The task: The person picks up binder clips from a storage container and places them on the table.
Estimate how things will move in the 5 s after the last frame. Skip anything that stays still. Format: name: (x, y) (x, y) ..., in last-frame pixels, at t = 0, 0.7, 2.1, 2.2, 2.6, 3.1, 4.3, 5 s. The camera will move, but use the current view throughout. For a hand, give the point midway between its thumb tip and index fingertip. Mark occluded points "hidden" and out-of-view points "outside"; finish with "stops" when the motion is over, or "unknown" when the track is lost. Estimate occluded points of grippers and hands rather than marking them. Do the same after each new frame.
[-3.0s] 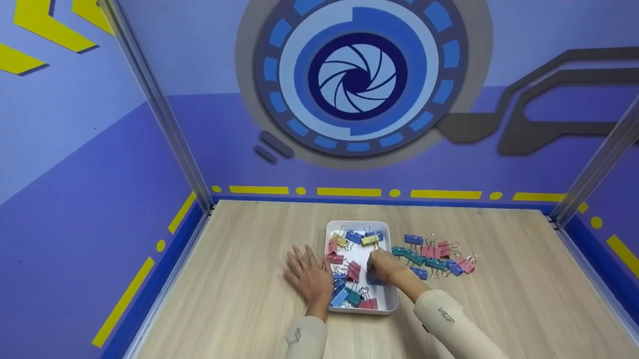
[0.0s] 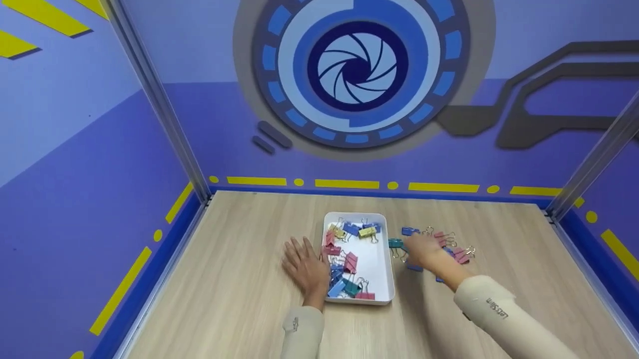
pink binder clip: (365, 296) (364, 296) (429, 280) stops
pink binder clip: (350, 262) (350, 262) (350, 262) (350, 262) (350, 262) (349, 263) (391, 252) (474, 282)

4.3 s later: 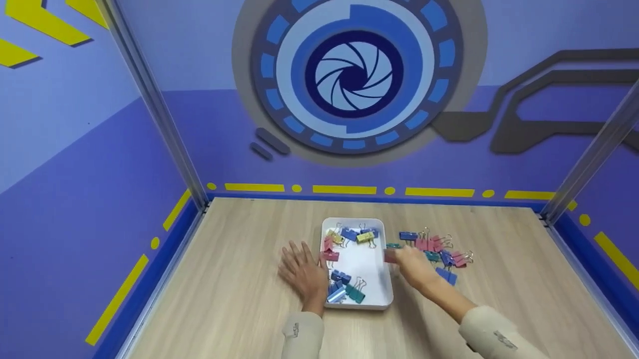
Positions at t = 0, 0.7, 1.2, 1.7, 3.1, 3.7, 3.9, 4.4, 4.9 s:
pink binder clip: (389, 256) (472, 286) (453, 272) stops
yellow binder clip: (365, 236) (365, 236) (365, 236) (365, 236) (360, 260) hidden hidden hidden (489, 291)
blue binder clip: (370, 231) (370, 231) (370, 231) (370, 231) (363, 246) (367, 255) (369, 259) (374, 267) (374, 267)
right hand: (396, 263) (475, 290) (451, 278) unknown

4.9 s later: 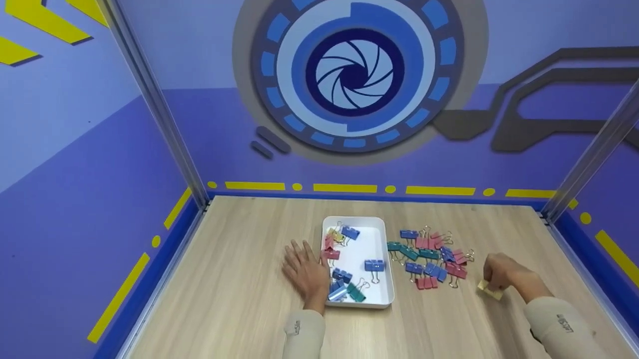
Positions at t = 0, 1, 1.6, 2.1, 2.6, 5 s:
yellow binder clip: (489, 289) (472, 281) stops
blue binder clip: (374, 265) (374, 265) (368, 268) (364, 273) (363, 277) (405, 273)

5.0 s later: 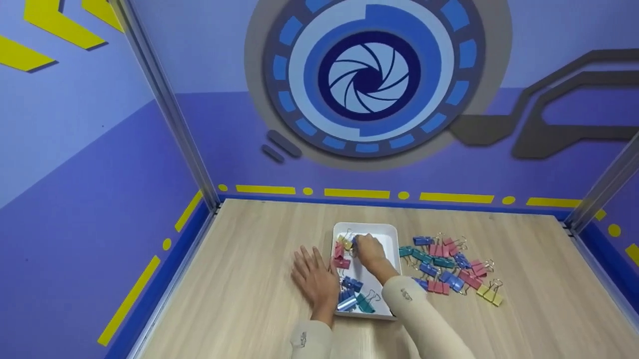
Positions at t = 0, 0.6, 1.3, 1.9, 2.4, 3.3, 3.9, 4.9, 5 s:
blue binder clip: hidden hidden (389, 301) (458, 293) (462, 299) (460, 293) stops
teal binder clip: (364, 303) (364, 303) (364, 303) (364, 303) (364, 303) (364, 303) (369, 303) (442, 269) (465, 280)

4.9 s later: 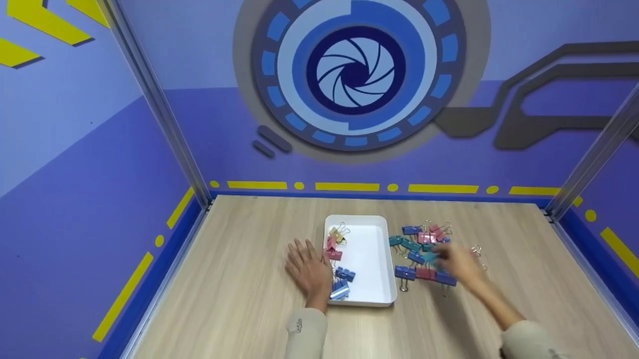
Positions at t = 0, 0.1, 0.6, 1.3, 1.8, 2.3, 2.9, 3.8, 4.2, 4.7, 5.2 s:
teal binder clip: (429, 256) (451, 266) (468, 287) (464, 283) stops
blue binder clip: (344, 274) (344, 274) (344, 274) (344, 274) (342, 275) (354, 287) (371, 289) (419, 293) (413, 278) stops
right hand: (434, 263) (456, 270) (472, 286) (377, 263) (347, 280) (359, 289) (375, 288) (423, 297) (417, 282) (396, 271) (344, 290)

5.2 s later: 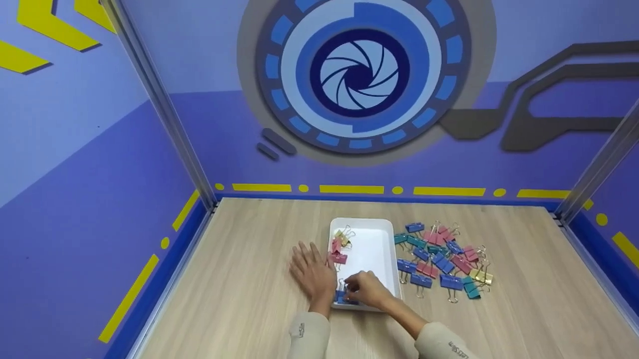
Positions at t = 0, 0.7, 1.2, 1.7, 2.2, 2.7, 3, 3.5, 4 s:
blue binder clip: (349, 299) (376, 302) (383, 297) (381, 303) (378, 299) (387, 277) (431, 281) (444, 299) (438, 286)
blue binder clip: (340, 295) (366, 299) (373, 286) stops
right hand: (348, 294) (375, 294) (386, 289) (381, 300) (377, 298) (385, 277) (426, 282) (445, 303) (442, 291)

